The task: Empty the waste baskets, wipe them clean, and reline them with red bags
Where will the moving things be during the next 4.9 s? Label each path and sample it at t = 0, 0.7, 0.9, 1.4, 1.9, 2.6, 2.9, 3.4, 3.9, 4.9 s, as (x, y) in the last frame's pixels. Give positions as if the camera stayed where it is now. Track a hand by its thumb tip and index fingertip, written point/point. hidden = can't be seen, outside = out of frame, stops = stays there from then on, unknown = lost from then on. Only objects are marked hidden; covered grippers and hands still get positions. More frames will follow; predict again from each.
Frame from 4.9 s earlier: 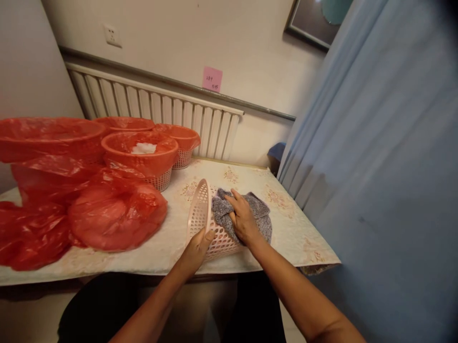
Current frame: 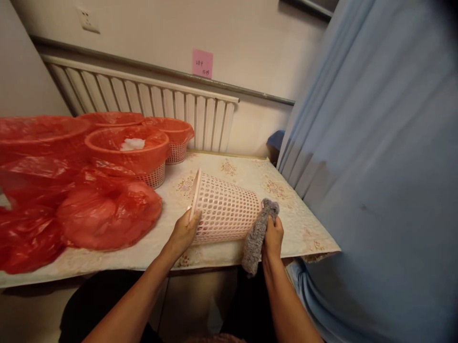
pink perforated waste basket: (223, 209) (212, 205) (211, 207) (211, 213) (211, 213) (212, 208) (211, 212) (208, 214) (205, 216) (207, 220)
gray cleaning cloth: (258, 235) (229, 214) (221, 212) (225, 219) (231, 229) (238, 222) (225, 220) (250, 219) (241, 233) (230, 234)
left hand: (201, 211)/(202, 219) (203, 213)/(207, 215) (204, 222)/(208, 218) (215, 248)/(218, 236) (219, 223)/(223, 210) (220, 233)/(227, 221) (217, 246)/(225, 238) unknown
right hand: (267, 214)/(264, 210) (219, 203)/(217, 190) (208, 199)/(203, 186) (216, 200)/(216, 188) (231, 214)/(228, 199) (239, 219)/(240, 206) (219, 211)/(213, 196) (254, 195)/(252, 192) (249, 216)/(252, 207) (229, 207)/(224, 193)

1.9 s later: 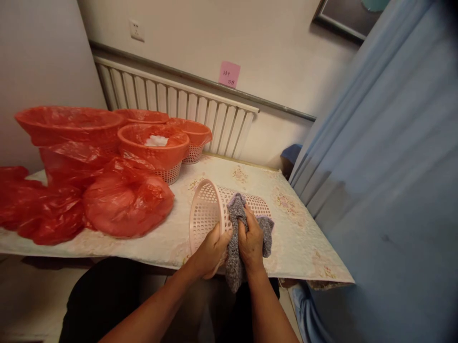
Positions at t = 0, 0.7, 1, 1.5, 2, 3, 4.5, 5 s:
pink perforated waste basket: (225, 217) (226, 212) (224, 216) (222, 217) (219, 219) (221, 223) hidden (224, 235)
gray cleaning cloth: (242, 236) (248, 230) (238, 226) (261, 229) (250, 242) (241, 242) (238, 247) (248, 245)
left hand: (233, 228)/(237, 215) (231, 239)/(238, 228) (226, 252)/(234, 244) unknown
right hand: (243, 221)/(242, 205) (250, 228)/(252, 215) (233, 216)/(229, 200) (267, 206)/(265, 202) (260, 226)/(264, 217) (242, 214)/(239, 199) (247, 216)/(243, 206) (251, 239)/(243, 217)

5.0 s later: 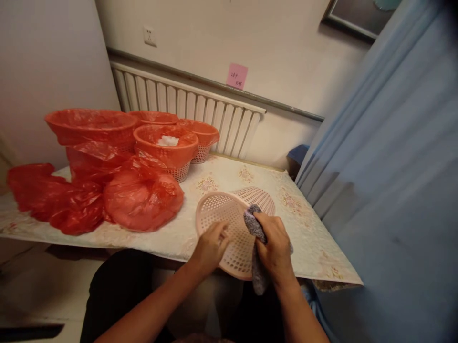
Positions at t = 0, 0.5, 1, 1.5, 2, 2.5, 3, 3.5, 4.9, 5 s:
pink perforated waste basket: (235, 229) (236, 225) (235, 222) (235, 222) (227, 220) (220, 219) stops
gray cleaning cloth: (258, 238) (270, 224) (268, 229) (273, 239) (267, 225) (254, 216) (255, 223) (255, 240) (257, 245) (256, 241)
left hand: (228, 239)/(232, 226) (217, 219)/(220, 216) (215, 222)/(220, 211) (206, 224)/(212, 212) (195, 227)/(194, 220) (208, 216)/(217, 202) (206, 218)/(217, 202) (197, 216)/(202, 202) (194, 219)/(201, 203) (192, 219)/(198, 204)
right hand: (261, 234)/(253, 213) (248, 222)/(238, 215) (269, 230)/(258, 216) (276, 240)/(276, 232) (270, 227)/(266, 221) (246, 215)/(235, 208) (259, 225)/(254, 216) (262, 233)/(261, 228) stops

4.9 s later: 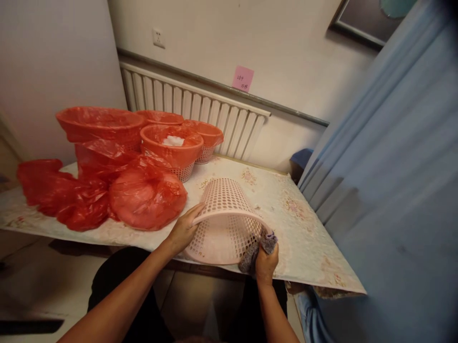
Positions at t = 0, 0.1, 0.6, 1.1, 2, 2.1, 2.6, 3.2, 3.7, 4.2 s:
gray cleaning cloth: (260, 249) (259, 244) (258, 217) (267, 231) (257, 218) (258, 218) (258, 247) (252, 214) (254, 251) (260, 265)
left hand: (198, 220)/(206, 204) (197, 219)/(203, 204) (209, 216)/(220, 201) (204, 219)/(216, 204) (209, 219)/(221, 203) (207, 220)/(219, 203) (199, 221)/(207, 205) (204, 218)/(216, 203) (196, 221)/(206, 205) (196, 227)/(202, 208)
right hand: (263, 239)/(267, 236) (264, 237)/(265, 234) (258, 220)/(247, 210) (267, 234)/(268, 227) (261, 220)/(250, 209) (263, 222)/(255, 212) (260, 239)/(265, 236) (260, 219)/(252, 210) (255, 243)/(257, 238) (267, 249)/(267, 247)

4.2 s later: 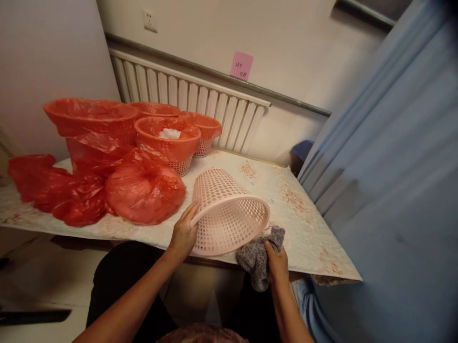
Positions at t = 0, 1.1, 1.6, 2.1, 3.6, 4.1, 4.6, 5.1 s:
pink perforated waste basket: (225, 212) (224, 208) (225, 207) (225, 208) (239, 212) (240, 213) (241, 216) (237, 213)
gray cleaning cloth: (259, 256) (233, 225) (209, 232) hidden (225, 230) (216, 235) (251, 228) (295, 219)
left hand: (195, 221)/(200, 202) (193, 242)/(191, 246) (195, 242)/(194, 247) (195, 242)/(197, 246) (210, 227)/(205, 230) (205, 242)/(203, 244) (200, 219)/(203, 217) (200, 197)/(199, 186)
right hand: (266, 241)/(266, 239) (249, 210)/(250, 205) (198, 236)/(199, 232) unknown

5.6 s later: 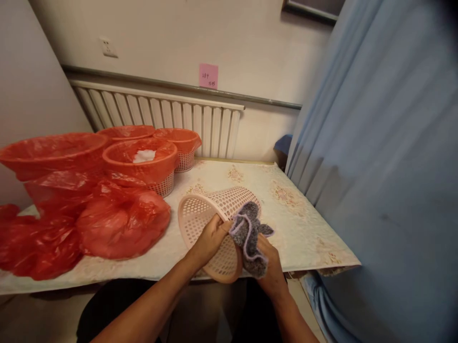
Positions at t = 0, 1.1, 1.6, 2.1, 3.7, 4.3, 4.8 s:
pink perforated waste basket: (218, 227) (223, 222) (224, 222) (224, 221) stops
gray cleaning cloth: (250, 237) (232, 219) (263, 217) (211, 219) (264, 201) (266, 224) (268, 245)
left hand: (230, 219)/(234, 213) (210, 230)/(213, 224) (207, 233)/(208, 234) (203, 238)/(205, 238) (194, 242)/(193, 246) (193, 239)/(193, 239) (191, 237)/(195, 235)
right hand: (243, 250)/(240, 251) (233, 223)/(231, 214) (267, 211)/(264, 209) (201, 231)/(198, 218) (261, 201)/(259, 201) unknown

